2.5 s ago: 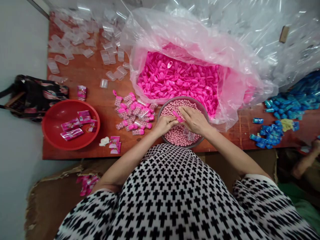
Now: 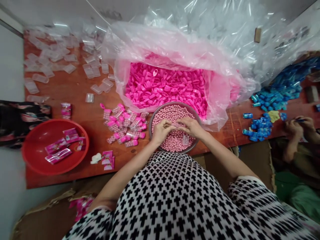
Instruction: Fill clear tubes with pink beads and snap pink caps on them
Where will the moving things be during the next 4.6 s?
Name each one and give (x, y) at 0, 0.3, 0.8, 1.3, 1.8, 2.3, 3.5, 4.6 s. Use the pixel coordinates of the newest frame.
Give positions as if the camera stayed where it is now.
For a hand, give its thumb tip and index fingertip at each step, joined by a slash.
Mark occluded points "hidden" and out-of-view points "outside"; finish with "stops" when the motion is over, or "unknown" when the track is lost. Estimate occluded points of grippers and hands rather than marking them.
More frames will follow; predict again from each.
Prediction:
clear plastic tube: (174, 125) (166, 123) (170, 123) (172, 125) (173, 126) (167, 123) (165, 117) (167, 125)
pink cap: hidden hidden hidden hidden hidden hidden (179, 104) (169, 121)
left hand: (175, 127)/(171, 126) (169, 124)/(168, 122) (170, 126)/(171, 121) (173, 127)/(175, 122) (172, 128)/(175, 125) (169, 124)/(170, 121) (167, 118)/(169, 114) (170, 128)/(170, 130)
right hand: (177, 129)/(175, 123) (182, 119)/(180, 119) (172, 128)/(171, 124) (176, 128)/(172, 124) (174, 131)/(173, 127) (184, 124)/(183, 122) (178, 106)/(177, 103) (170, 130)/(163, 121)

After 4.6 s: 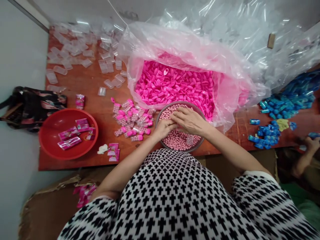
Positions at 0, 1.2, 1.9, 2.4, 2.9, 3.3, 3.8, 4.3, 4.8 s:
clear plastic tube: (174, 122) (139, 117) hidden hidden hidden hidden hidden hidden hidden
pink cap: (175, 118) (143, 116) hidden hidden hidden hidden hidden hidden hidden
clear plastic tube: (190, 140) (192, 140) (182, 125) (175, 119) (180, 121) (179, 124) (166, 119) (171, 117) (174, 125)
pink cap: hidden hidden hidden hidden hidden hidden (175, 86) (175, 113) (179, 123)
left hand: (176, 125)/(176, 128) (145, 120)/(141, 111) (184, 127)/(184, 125) (171, 123)/(171, 117) (179, 124)/(181, 119) (177, 125)/(180, 124) (170, 120)/(172, 117) (173, 118)/(175, 114) (176, 126)/(179, 123)
right hand: (177, 127)/(170, 117) (193, 138)/(194, 133) (185, 128)/(183, 125) (180, 123)/(178, 121) (182, 125)/(180, 119) (181, 129)/(181, 128) (177, 90)/(174, 88) (176, 117)/(173, 112) (177, 127)/(177, 124)

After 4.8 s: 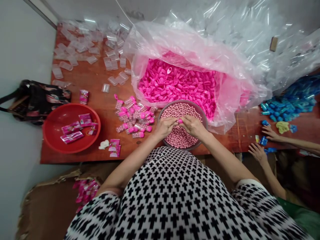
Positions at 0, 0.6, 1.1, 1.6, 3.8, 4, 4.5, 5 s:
clear plastic tube: (175, 123) (173, 118) (175, 123) (146, 114) hidden hidden hidden hidden
pink cap: (180, 121) (179, 118) (165, 114) (152, 111) hidden hidden hidden hidden
bunch of clear tubes: hidden hidden hidden hidden outside (185, 91) (182, 131) (182, 131)
left hand: (178, 124)/(180, 121) (176, 120)/(178, 117) (177, 121)/(181, 120) (145, 114)/(148, 110) (196, 1)/outside (186, 98)/(184, 91) (175, 121)/(175, 109) (177, 112)/(174, 111)
right hand: (179, 125)/(178, 122) (187, 120)/(183, 117) (176, 119)/(174, 121) (172, 112)/(166, 117) (203, 29)/(206, 31) (191, 98)/(195, 93) (198, 123)/(199, 120) (178, 119)/(177, 116)

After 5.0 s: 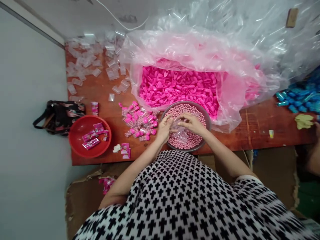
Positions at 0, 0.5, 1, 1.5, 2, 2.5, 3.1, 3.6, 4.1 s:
clear plastic tube: hidden hidden hidden (170, 126) (177, 122) (176, 124) (167, 121) (167, 114) (163, 121)
pink cap: hidden hidden hidden hidden hidden hidden (186, 91) (183, 103) hidden
left hand: (175, 118)/(173, 116) (171, 127)/(171, 124) (191, 131)/(188, 118) (173, 129)/(175, 123) (177, 120)/(179, 117) (175, 128)/(178, 124) (169, 122)/(172, 118) (168, 114)/(171, 110) (164, 122)/(167, 118)
right hand: (177, 124)/(176, 121) (179, 124)/(181, 122) (191, 117)/(190, 114) (180, 117)/(179, 118) (179, 123)/(180, 115) (180, 130)/(178, 128) (185, 93)/(185, 91) (181, 105)/(182, 100) (181, 121)/(184, 120)

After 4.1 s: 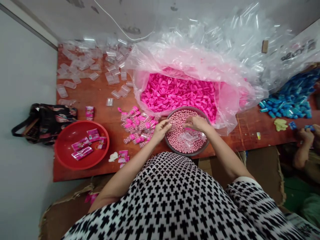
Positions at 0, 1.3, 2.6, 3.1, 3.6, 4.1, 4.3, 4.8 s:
clear plastic tube: (170, 124) (172, 125) (178, 128) (180, 131) (174, 126) (178, 139) (174, 143) (146, 127)
pink cap: hidden hidden (183, 127) (186, 131) (181, 125) (182, 138) (179, 142) (151, 125)
left hand: (172, 124)/(172, 121) (175, 126)/(175, 122) (181, 129)/(183, 125) (184, 132)/(186, 131) (178, 127)/(180, 123) (180, 140)/(184, 137) (178, 143)/(181, 141) (152, 130)/(151, 125)
right hand: (185, 123)/(187, 124) (187, 120)/(192, 118) (182, 132)/(184, 128) (185, 136)/(186, 133) (190, 133)/(187, 121) (183, 139)/(179, 139) (178, 140)/(174, 141) (186, 126)/(189, 125)

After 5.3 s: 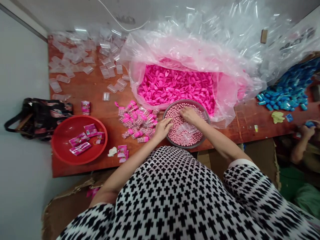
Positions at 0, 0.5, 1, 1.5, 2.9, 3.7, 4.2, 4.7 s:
clear plastic tube: hidden (180, 120) (181, 120) (170, 119) (167, 107) (172, 114) (174, 119) (173, 117)
pink cap: hidden hidden hidden hidden (181, 83) (182, 112) (178, 118) (178, 115)
left hand: (172, 124)/(174, 119) (179, 120)/(180, 116) (180, 122)/(182, 117) (174, 122)/(174, 116) (168, 108)/(169, 106) (173, 116)/(175, 112) (176, 121)/(178, 117) (178, 118)/(180, 115)
right hand: (182, 114)/(181, 115) (183, 121)/(183, 117) (184, 121)/(181, 118) (180, 117)/(179, 118) (177, 84)/(178, 82) (182, 117)/(181, 111) (179, 122)/(183, 121) (179, 119)/(178, 117)

